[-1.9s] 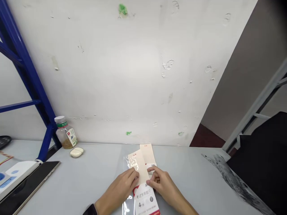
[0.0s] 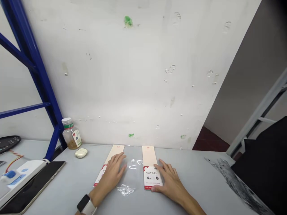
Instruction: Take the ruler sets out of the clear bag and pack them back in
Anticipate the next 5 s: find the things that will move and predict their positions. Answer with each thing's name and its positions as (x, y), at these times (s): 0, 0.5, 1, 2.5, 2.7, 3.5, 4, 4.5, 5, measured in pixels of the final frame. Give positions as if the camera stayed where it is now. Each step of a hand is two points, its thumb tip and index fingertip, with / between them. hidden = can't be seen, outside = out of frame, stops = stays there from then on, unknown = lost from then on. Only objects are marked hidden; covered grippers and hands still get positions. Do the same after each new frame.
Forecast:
red and cream ruler set card: (151, 167) (153, 166) (150, 182) (143, 176) (143, 177) (116, 164) (114, 165) (112, 162) (110, 168)
red and cream ruler set card: hidden hidden (155, 166) (155, 166) (155, 166) (155, 166) (155, 166) (154, 170) (151, 178)
clear plastic bag: (130, 170) (129, 178) (135, 185) (141, 177) (141, 178) (115, 165) (114, 166) (111, 164) (109, 169)
left hand: (124, 165)/(127, 158) (132, 171)/(134, 174) (136, 173)/(137, 178) (134, 168)/(133, 168) (136, 170)/(132, 169) (110, 158)/(114, 158) (109, 161)/(109, 160) (125, 166)/(128, 162) (133, 171)/(135, 168)
right hand: (152, 189)/(154, 166) (157, 173)/(157, 168) (153, 177)/(154, 168) (149, 178)/(148, 171) (150, 177)/(148, 170) (158, 172)/(156, 173) (156, 185)/(157, 170) (159, 173)/(160, 173) (156, 174)/(156, 164)

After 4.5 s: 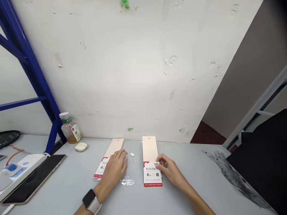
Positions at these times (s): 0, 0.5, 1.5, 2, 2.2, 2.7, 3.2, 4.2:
red and cream ruler set card: (151, 161) (149, 169) (151, 170) (148, 171) (146, 173) (140, 174) (137, 174) (137, 168)
clear plastic bag: (129, 165) (130, 169) (133, 175) (135, 174) (135, 175) (135, 175) (136, 175) (137, 171)
left hand: (124, 158)/(127, 155) (131, 163)/(134, 160) (134, 165)/(138, 161) (136, 167)/(138, 170) (137, 166)/(138, 171) (137, 167)/(139, 171) (139, 168)/(141, 173) (127, 155)/(127, 150)
right hand: (157, 165)/(157, 164) (154, 166)/(154, 156) (155, 167)/(154, 158) (153, 170)/(151, 163) (150, 173)/(148, 165) (145, 172)/(146, 173) (141, 174)/(145, 183) (144, 169)/(142, 173)

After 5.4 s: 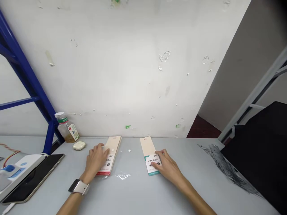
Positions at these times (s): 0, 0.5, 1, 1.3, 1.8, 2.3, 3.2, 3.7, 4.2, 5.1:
teal and cream ruler set card: (150, 155) (150, 155) (153, 158) (154, 158) (145, 168) (142, 170) (140, 164) (133, 160) (110, 154) (137, 155)
clear plastic bag: (125, 159) (125, 159) (128, 166) (125, 171) (129, 175) (128, 177) (140, 166) (134, 162) (110, 157) (138, 156)
left hand: (107, 149)/(104, 146) (121, 153)/(124, 148) (127, 159)/(132, 156) (129, 160)/(130, 164) (132, 161)/(132, 166) (134, 163)/(133, 168) (131, 158)/(130, 156) (126, 154)/(125, 153) (104, 150)/(104, 149) (135, 177)/(136, 162)
right hand: (154, 162)/(154, 156) (149, 168)/(154, 156) (157, 170)/(159, 161) (158, 161)/(160, 162) (151, 166)/(150, 155) (148, 168)/(148, 155) (146, 164)/(148, 153) (146, 163)/(146, 153) (151, 162)/(148, 153) (152, 159)/(150, 155)

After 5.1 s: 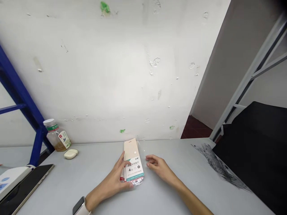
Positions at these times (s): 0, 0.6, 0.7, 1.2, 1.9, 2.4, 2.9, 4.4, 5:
left hand: (131, 183)/(131, 167) (127, 162)/(128, 159) (126, 158)/(127, 157) (124, 149)/(124, 147) (123, 158)/(122, 146) stops
right hand: (147, 163)/(145, 159) (148, 157)/(146, 156) (149, 153)/(147, 152) (147, 150)/(144, 146) (145, 156)/(146, 146) (145, 156)/(146, 146) unknown

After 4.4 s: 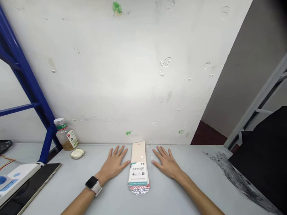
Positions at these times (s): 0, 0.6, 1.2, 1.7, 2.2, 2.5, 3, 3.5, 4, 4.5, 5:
red and cream ruler set card: hidden hidden hidden hidden (138, 166) (138, 166) (138, 166) (141, 164) (139, 167) (157, 160) (160, 164)
teal and cream ruler set card: (139, 164) (139, 164) (139, 164) (138, 164) (160, 161) (161, 164) (167, 185) stops
clear plastic bag: hidden hidden hidden hidden (138, 168) (138, 168) (138, 168) (141, 166) (139, 169) (117, 170) (115, 171)
clear plastic bag: (139, 165) (139, 165) (139, 165) (139, 166) (115, 168) (115, 169) (117, 172) (117, 172) (117, 172) hidden hidden

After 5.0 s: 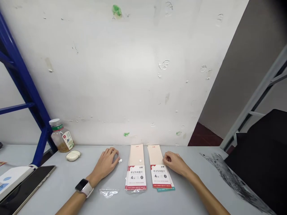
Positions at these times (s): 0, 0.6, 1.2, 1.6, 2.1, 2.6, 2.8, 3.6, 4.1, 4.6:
red and cream ruler set card: (136, 167) (136, 167) (137, 163) (143, 160) (160, 167) (156, 161) stops
clear plastic bag: (136, 168) (136, 168) (136, 164) (130, 161) (115, 173) (115, 173) (115, 173) (114, 170) (114, 170) (111, 171)
left hand: (119, 156)/(119, 156) (131, 171)/(130, 167) (131, 162)/(130, 165) (126, 158)/(122, 162) (115, 155)/(108, 161) (123, 183)/(128, 163) (122, 180)/(124, 165) (120, 160)/(122, 157) (115, 156)/(115, 154) (110, 153)/(113, 148)
right hand: (165, 159)/(168, 163) (145, 167)/(145, 169) (146, 166)/(145, 169) (151, 160)/(152, 165) (167, 165)/(173, 165) (148, 175)/(146, 166) stops

